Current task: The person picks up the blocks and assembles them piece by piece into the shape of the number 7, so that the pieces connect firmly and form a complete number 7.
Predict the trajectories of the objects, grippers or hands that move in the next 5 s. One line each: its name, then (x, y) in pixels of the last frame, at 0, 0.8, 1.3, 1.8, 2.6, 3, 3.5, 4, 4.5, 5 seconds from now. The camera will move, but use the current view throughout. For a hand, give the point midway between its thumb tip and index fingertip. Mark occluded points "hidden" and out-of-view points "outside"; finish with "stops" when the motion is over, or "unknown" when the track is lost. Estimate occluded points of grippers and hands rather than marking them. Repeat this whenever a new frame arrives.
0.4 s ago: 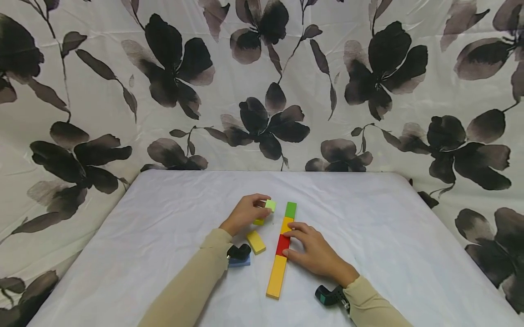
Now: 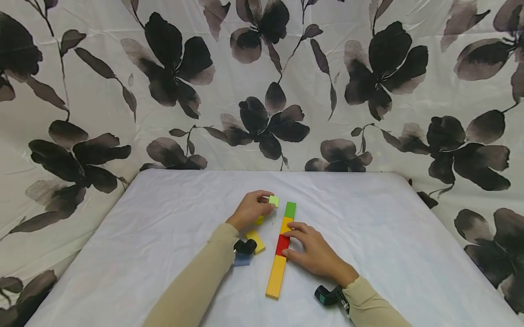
small light green block: (273, 202) (279, 196) (281, 197) (282, 196) (285, 196) stops
left hand: (267, 200) (270, 195) (272, 195) (274, 195) (276, 195) (278, 196) (278, 196) (277, 196) (278, 195) (275, 192)

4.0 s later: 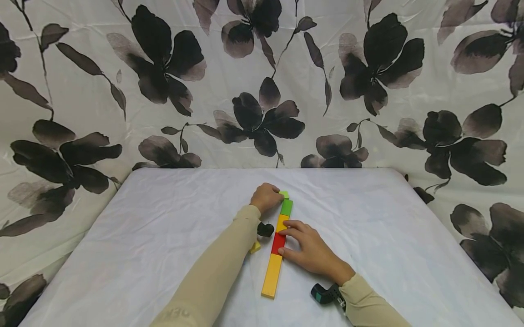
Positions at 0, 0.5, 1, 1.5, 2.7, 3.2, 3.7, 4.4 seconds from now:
left hand: (273, 194) (274, 193) (271, 191) (261, 194) (238, 223) (233, 228) (230, 239) (225, 248)

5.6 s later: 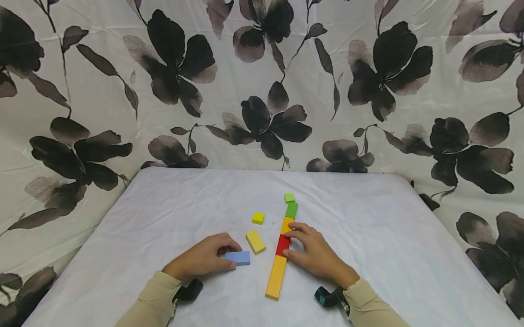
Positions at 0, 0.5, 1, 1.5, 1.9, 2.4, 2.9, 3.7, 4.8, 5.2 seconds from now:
blue rectangular block: (237, 259) (237, 255) (238, 247) (237, 245) (236, 240) (235, 240) (241, 238) (252, 227) (261, 206) (264, 204)
left hand: (233, 256) (233, 252) (232, 245) (232, 242) (232, 238) (231, 238) (236, 235) (247, 225) (255, 204) (258, 202)

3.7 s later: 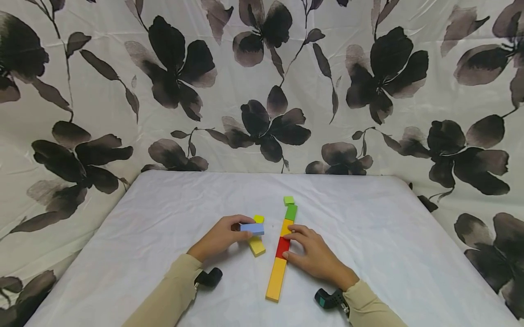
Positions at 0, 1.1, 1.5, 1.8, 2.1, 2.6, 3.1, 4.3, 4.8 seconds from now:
blue rectangular block: (252, 229) (261, 208) (264, 206) (267, 204) (269, 202) (269, 202) (272, 202) (276, 201) (276, 201)
left hand: (247, 227) (255, 206) (258, 204) (260, 202) (262, 201) (263, 200) (265, 200) stops

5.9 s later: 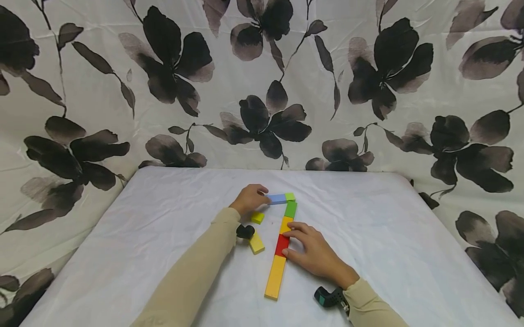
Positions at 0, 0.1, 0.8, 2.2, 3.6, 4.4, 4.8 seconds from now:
left hand: (262, 196) (260, 198) (252, 207) (250, 215) (249, 215) (247, 213) (246, 211)

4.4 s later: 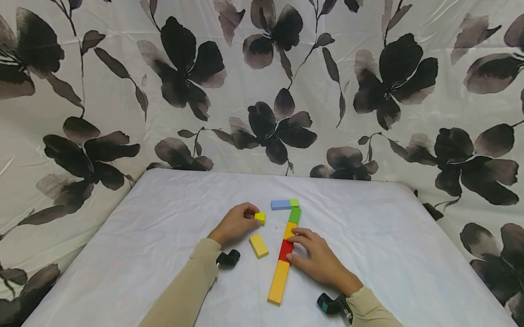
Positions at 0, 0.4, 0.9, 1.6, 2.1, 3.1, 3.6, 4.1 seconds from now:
small bright yellow block: (260, 218) (258, 216) (258, 215) (257, 212) (259, 212) (259, 208) (258, 205) (262, 205)
left hand: (252, 216) (251, 214) (251, 213) (252, 211) (252, 211) (252, 206) stops

